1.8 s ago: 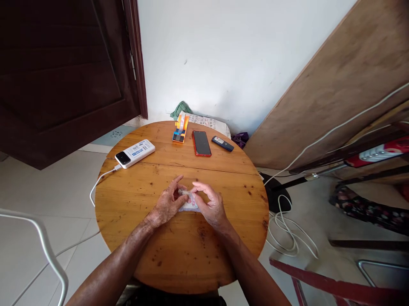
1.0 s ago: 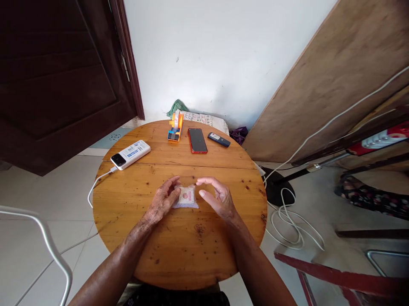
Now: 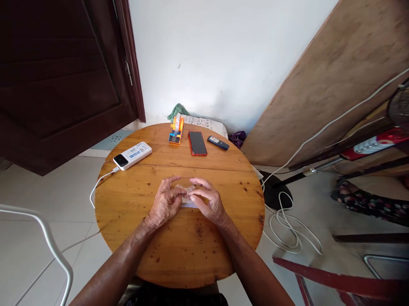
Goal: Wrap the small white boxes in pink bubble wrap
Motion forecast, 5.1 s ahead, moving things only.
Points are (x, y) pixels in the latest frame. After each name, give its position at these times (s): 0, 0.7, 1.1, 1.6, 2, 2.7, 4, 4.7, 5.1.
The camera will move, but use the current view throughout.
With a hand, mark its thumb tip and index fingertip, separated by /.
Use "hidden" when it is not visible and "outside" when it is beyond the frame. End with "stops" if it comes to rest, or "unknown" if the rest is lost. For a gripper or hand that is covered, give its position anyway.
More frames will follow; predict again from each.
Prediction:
small white box: (188, 196) (185, 196) (186, 196) (187, 190) (187, 190) (188, 189) (195, 206) (190, 203) (190, 203)
pink bubble wrap sheet: (188, 198) (185, 197) (184, 196) (185, 192) (186, 192) (187, 190) (193, 186) (190, 184) (189, 190)
left hand: (178, 195)/(187, 194) (167, 184)/(169, 180) (170, 185)/(171, 182) (172, 187)/(174, 184) (173, 190)/(176, 188) (182, 193)/(180, 192) (190, 199)/(181, 176) (165, 184)/(167, 180) (163, 183)/(164, 177)
right hand: (194, 195)/(188, 195) (202, 188)/(198, 183) (189, 204)/(185, 182) (191, 200)/(189, 177) (195, 191)/(192, 184) (192, 181)/(190, 185) (204, 189)/(208, 178) (213, 178)/(214, 186) (217, 181)/(213, 182)

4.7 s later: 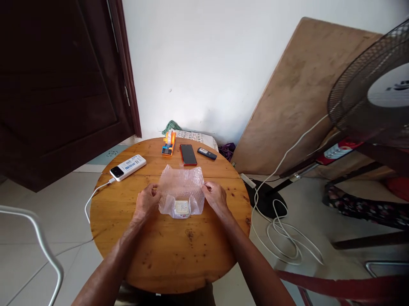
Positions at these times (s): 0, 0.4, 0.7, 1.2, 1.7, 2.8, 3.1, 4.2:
small white box: (182, 207) (182, 207) (181, 208) (220, 191) stops
pink bubble wrap sheet: (181, 190) (181, 196) (177, 198) (179, 202) (180, 203) (175, 198) (175, 197) (176, 194)
left hand: (158, 192)/(160, 189) (157, 191)/(158, 186) (157, 191)/(158, 186) (157, 191)/(158, 185) (157, 192)/(158, 185) (154, 191)/(156, 186) (163, 194)/(167, 189) (191, 222)/(192, 198)
right hand: (202, 185)/(204, 192) (205, 187)/(202, 188) (181, 211)/(174, 200) (220, 194)/(219, 184) (203, 182)/(199, 174) (182, 201)/(178, 192) (182, 201)/(179, 190) (194, 192)/(186, 186)

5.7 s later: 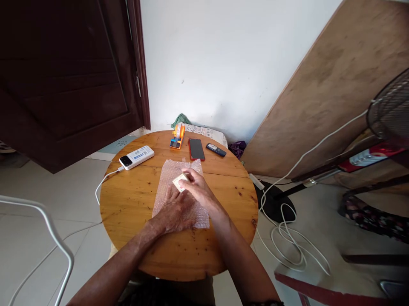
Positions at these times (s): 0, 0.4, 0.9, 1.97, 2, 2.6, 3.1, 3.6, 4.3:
small white box: (181, 182) (190, 188) (189, 190) (184, 190) stops
pink bubble wrap sheet: (180, 193) (183, 193) (183, 194) (182, 195) (182, 195) (182, 195) (181, 195) (182, 193) (183, 180)
left hand: (192, 221)/(198, 196) (182, 211)/(188, 201) (172, 203)/(176, 197) (171, 204)/(175, 197) (171, 204)/(175, 197) (170, 209)/(176, 199) (168, 221)/(171, 223) (169, 211)/(173, 215) (178, 191)/(179, 176)
right hand: (181, 183)/(181, 171) (189, 187)/(191, 175) (189, 196)/(185, 180) (187, 198)/(181, 186) (187, 198)/(181, 186) (188, 199)/(180, 184) (186, 197)/(181, 185) (189, 195)/(185, 183) (192, 189)/(190, 190)

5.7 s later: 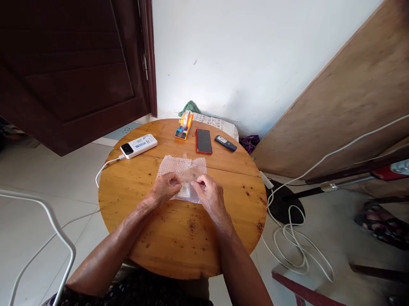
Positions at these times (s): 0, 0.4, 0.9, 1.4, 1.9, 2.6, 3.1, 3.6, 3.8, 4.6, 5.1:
left hand: (178, 185)/(180, 186) (177, 185)/(180, 186) (168, 185)/(170, 178) (156, 187)/(152, 182) (169, 186)/(169, 185) (178, 192)/(181, 192) (180, 192)/(188, 188) (182, 192)/(187, 192) (183, 192)/(187, 192) (182, 192)/(187, 179) (179, 191)/(183, 177)
right hand: (193, 182)/(197, 187) (197, 181)/(195, 184) (182, 194)/(177, 189) (181, 194)/(175, 187) (180, 194)/(177, 191) (192, 195)/(183, 181) (202, 186)/(202, 177) (201, 188)/(200, 179) (195, 185)/(194, 177) (191, 187)/(187, 178) (187, 196)/(182, 178)

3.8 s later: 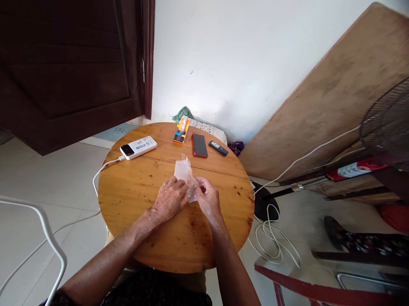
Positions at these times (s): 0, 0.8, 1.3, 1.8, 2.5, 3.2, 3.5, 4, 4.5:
pink bubble wrap sheet: (185, 177) (184, 175) (184, 176) (185, 178) (185, 177) (185, 174) (186, 176) (186, 196) (183, 197)
left hand: (184, 193)/(187, 193) (182, 193)/(188, 181) (180, 192)/(183, 179) (182, 192)/(185, 185) (184, 192)/(190, 189) (182, 193)/(190, 187) (181, 191)/(185, 186) (180, 192)/(183, 185) (175, 199)/(185, 188)
right hand: (195, 186)/(193, 179) (192, 188)/(188, 179) (187, 196)/(183, 179) (198, 188)/(191, 177) (197, 176)/(195, 172) (185, 169)/(186, 169) (189, 177)/(189, 177) (192, 199)/(185, 197) (192, 202)/(182, 197)

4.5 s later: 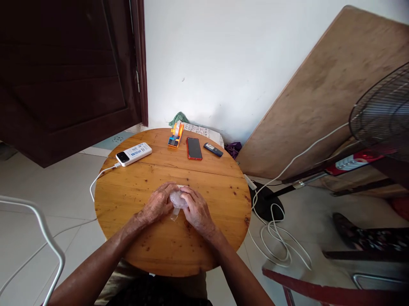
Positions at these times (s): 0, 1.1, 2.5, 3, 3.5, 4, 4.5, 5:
pink bubble wrap sheet: (178, 200) (179, 190) stops
left hand: (170, 201)/(180, 191) (179, 189)/(177, 174) (177, 186)/(176, 174) (175, 187)/(175, 173) (175, 187)/(175, 174) (167, 182)/(166, 175) (174, 188)/(174, 176) (174, 187)/(176, 177)
right hand: (187, 204)/(177, 199) (181, 189)/(180, 183) (181, 183)/(176, 184) (181, 193)/(178, 190) (182, 198)/(175, 193) (188, 196)/(187, 181) (180, 196)/(178, 177) (180, 196)/(179, 180)

